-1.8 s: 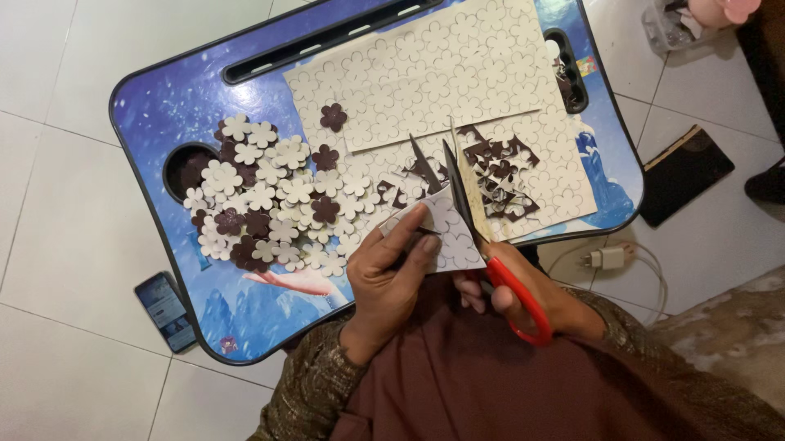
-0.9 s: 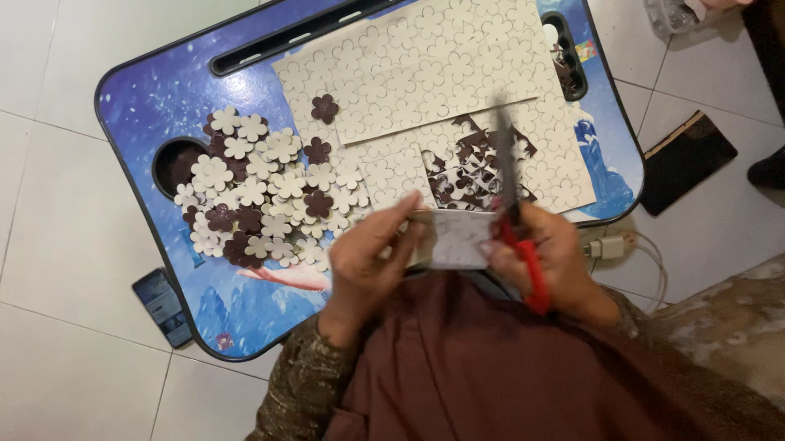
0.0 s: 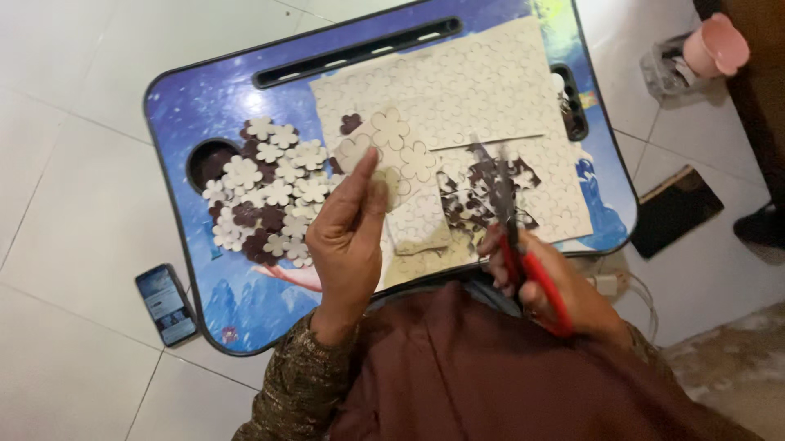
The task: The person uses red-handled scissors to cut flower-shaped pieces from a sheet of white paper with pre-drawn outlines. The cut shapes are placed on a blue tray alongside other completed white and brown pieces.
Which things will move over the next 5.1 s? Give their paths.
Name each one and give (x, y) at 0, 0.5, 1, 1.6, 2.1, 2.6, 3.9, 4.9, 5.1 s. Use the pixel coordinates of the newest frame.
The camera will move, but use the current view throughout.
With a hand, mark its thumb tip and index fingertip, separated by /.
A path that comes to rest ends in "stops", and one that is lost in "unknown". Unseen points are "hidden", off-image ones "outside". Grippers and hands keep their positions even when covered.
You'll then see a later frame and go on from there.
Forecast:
red-handled scissors: (512, 239) (473, 268) (470, 265) (468, 267) (473, 269) (470, 266) (479, 263) (471, 265) (473, 266)
small white paper piece with flower outlines: (390, 153) (417, 183) (417, 190) (415, 192) (427, 210) (430, 210) (438, 235) (438, 246) (439, 247)
brown-backed rectangular paper piece: hidden hidden hidden hidden hidden hidden (469, 208) (395, 146) (395, 146)
left hand: (388, 191)/(360, 149) (420, 228)/(386, 174) (423, 233)/(392, 178) (406, 227)/(383, 182) (427, 240)/(398, 200) (426, 238)/(393, 196) (446, 257)/(423, 209) (436, 254)/(429, 219) (439, 256)/(433, 221)
right hand: (530, 289)/(485, 250) (489, 313)/(444, 266) (493, 320)/(477, 294) (488, 321)/(477, 296) (493, 319)/(443, 264) (493, 320)/(463, 290) (494, 309)/(468, 282) (483, 312)/(441, 241) (487, 312)/(443, 248)

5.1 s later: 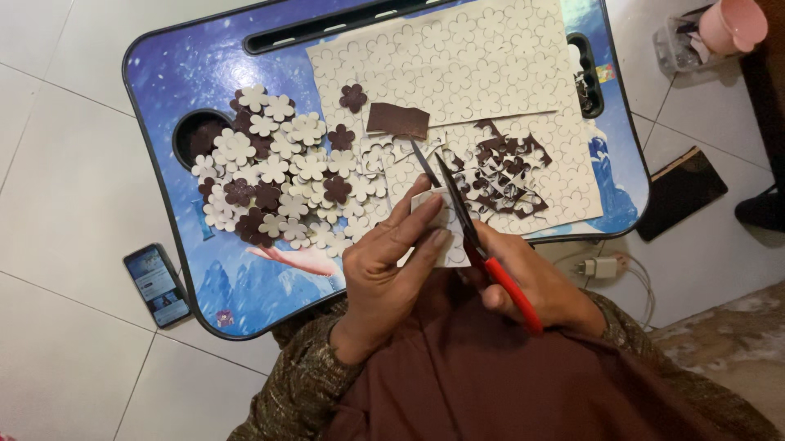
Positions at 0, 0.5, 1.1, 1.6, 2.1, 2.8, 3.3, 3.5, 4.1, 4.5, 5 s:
red-handled scissors: (477, 249) (480, 252) (481, 252) (477, 241) (477, 243) (478, 246) (475, 251) (471, 251) (465, 242) (467, 249) (465, 264)
small white paper piece with flower outlines: (443, 229) (447, 233) (445, 236) (430, 229) (431, 235) (433, 237) (424, 239) (408, 234) (404, 222) (400, 225) (390, 236)
left hand: (442, 238)/(437, 202) (445, 243)/(440, 205) (441, 245)/(436, 207) (432, 221)/(372, 150) (433, 228)/(373, 153) (435, 229)/(386, 160) (426, 236)/(378, 150) (414, 232)/(366, 142) (431, 223)/(357, 144) (425, 231)/(345, 140) (413, 246)/(340, 127)
right hand: (493, 297)/(445, 230) (491, 298)/(445, 206) (495, 299)/(448, 247) (493, 300)/(452, 245) (494, 298)/(445, 231) (493, 295)/(444, 218) (500, 306)/(468, 257) (494, 309)/(475, 274) (484, 300)/(446, 238) (488, 301)/(456, 263) (485, 314)/(474, 277)

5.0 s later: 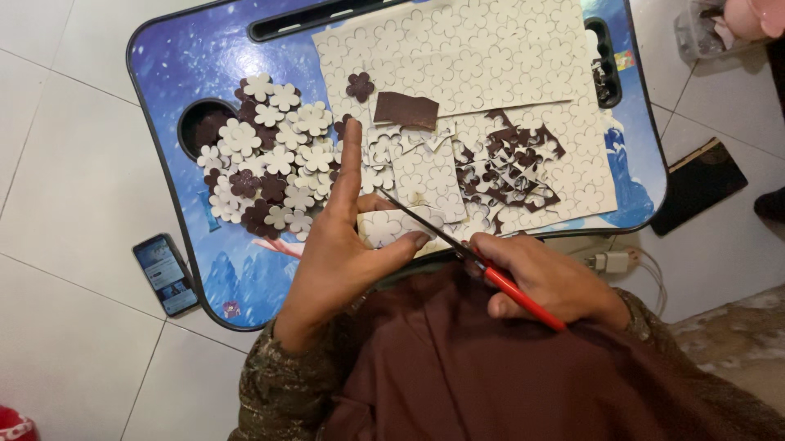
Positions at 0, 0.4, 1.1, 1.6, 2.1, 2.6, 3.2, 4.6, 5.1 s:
red-handled scissors: (472, 257) (470, 247) (486, 241) (491, 241) (485, 242) (484, 245) (488, 245) (486, 221) (466, 182)
small white paper piece with flower outlines: (397, 229) (400, 222) (460, 231) (470, 231) (455, 236) (452, 241) (458, 242) (423, 208) (398, 146)
left hand: (420, 240)/(347, 117) (423, 223)/(369, 127) (457, 224)/(451, 217) (467, 224)/(455, 233) (454, 217)/(447, 196) (455, 219)/(444, 198) (461, 225)/(452, 202) (424, 198)/(422, 182) (426, 160)/(367, 100)
right hand: (493, 309)/(482, 271) (487, 305)/(468, 256) (507, 287)/(444, 238) (503, 288)/(450, 236) (501, 292)/(445, 221) (498, 303)/(446, 209) (510, 295)/(446, 212) (516, 269)/(489, 247) (486, 224)/(454, 219)

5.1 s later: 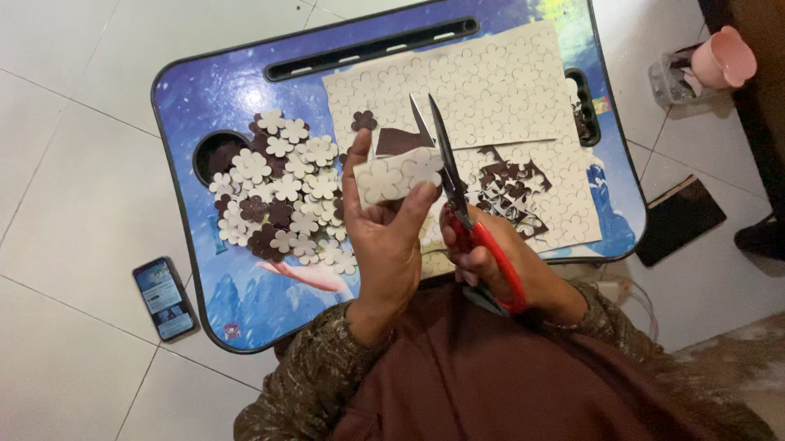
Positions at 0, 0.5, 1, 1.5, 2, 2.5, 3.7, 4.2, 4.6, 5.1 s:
red-handled scissors: (461, 211) (469, 212) (470, 224) (471, 233) (472, 242) (469, 241) (468, 223) (467, 226) stops
small white paper piece with flower outlines: (397, 176) (406, 178) (405, 176) (400, 172) (408, 166) (411, 167) (424, 202) (412, 193) (418, 199) (406, 186)
left hand: (424, 190)/(370, 134) (435, 186)/(402, 141) (429, 192)/(391, 142) (420, 199)/(379, 146) (409, 200)/(365, 143) (410, 197)/(373, 147) (448, 206)/(439, 202) (434, 199)/(421, 184) (442, 204)/(426, 188) (426, 200)/(409, 178)
right hand: (479, 250)/(450, 246) (486, 263)/(437, 223) (492, 267)/(454, 248) (500, 279)/(467, 259) (502, 292)/(483, 274) (491, 289)/(464, 256) (483, 274)/(430, 232) (493, 284)/(441, 241) (491, 283)/(435, 218) (493, 278)/(455, 257)

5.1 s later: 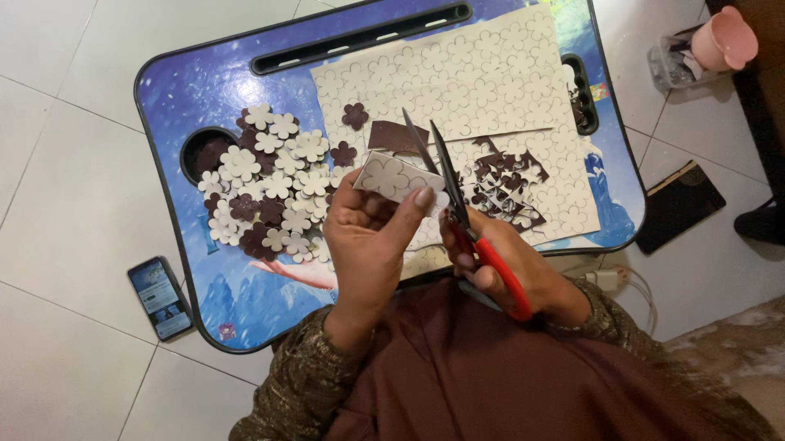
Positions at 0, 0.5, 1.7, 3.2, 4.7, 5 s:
small white paper piece with flower outlines: (400, 180) (397, 167) (414, 168) (441, 167) (422, 177) (423, 176)
left hand: (420, 194)/(403, 172) (402, 191)/(376, 160) (425, 203)/(395, 159) (401, 195)/(368, 155) (429, 199)/(411, 177) (420, 200)/(393, 162)
right hand: (490, 272)/(452, 250) (496, 277)/(463, 261) (487, 280)/(448, 241) (489, 286)/(467, 263) (491, 275)/(426, 220) (491, 272)/(450, 251)

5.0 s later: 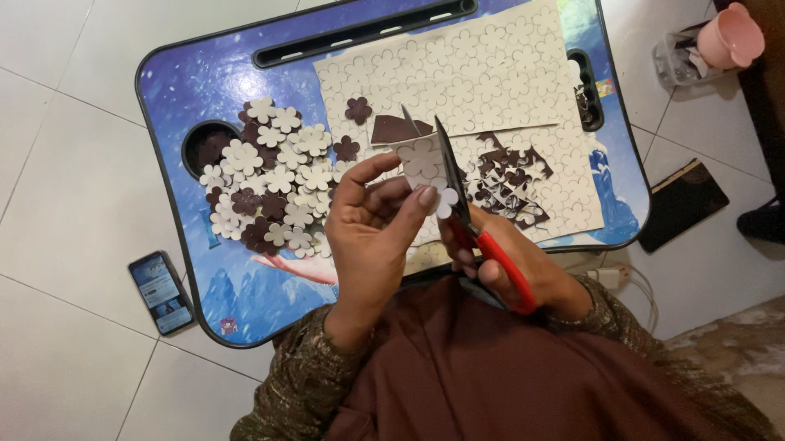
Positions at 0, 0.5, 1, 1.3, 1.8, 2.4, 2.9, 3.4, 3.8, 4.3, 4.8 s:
red-handled scissors: (465, 218) (468, 224) (465, 218) (469, 215) (469, 221) (470, 230) (470, 231) (469, 235) (463, 216) stops
small white paper piece with flower outlines: (426, 172) (432, 162) (438, 155) (450, 167) (448, 177) (448, 187) (449, 193) (436, 193) (464, 166) (461, 155) (462, 157)
left hand: (423, 196)/(396, 157) (408, 189)/(380, 151) (410, 185)/(372, 146) (433, 194)/(400, 151) (426, 197)/(389, 148) (414, 192)/(375, 144) (413, 193)/(373, 141) (404, 188)/(362, 140) (432, 196)/(413, 166) (438, 194)/(426, 185) (429, 184)/(416, 170)
right hand: (494, 268)/(452, 248) (496, 272)/(461, 251) (491, 265)/(468, 253) (494, 268)/(442, 226) (493, 267)/(454, 248) (497, 270)/(456, 252) (497, 276)/(462, 259) (496, 281)/(469, 260) (492, 271)/(439, 239) (483, 265)/(437, 229) (479, 270)/(439, 229)

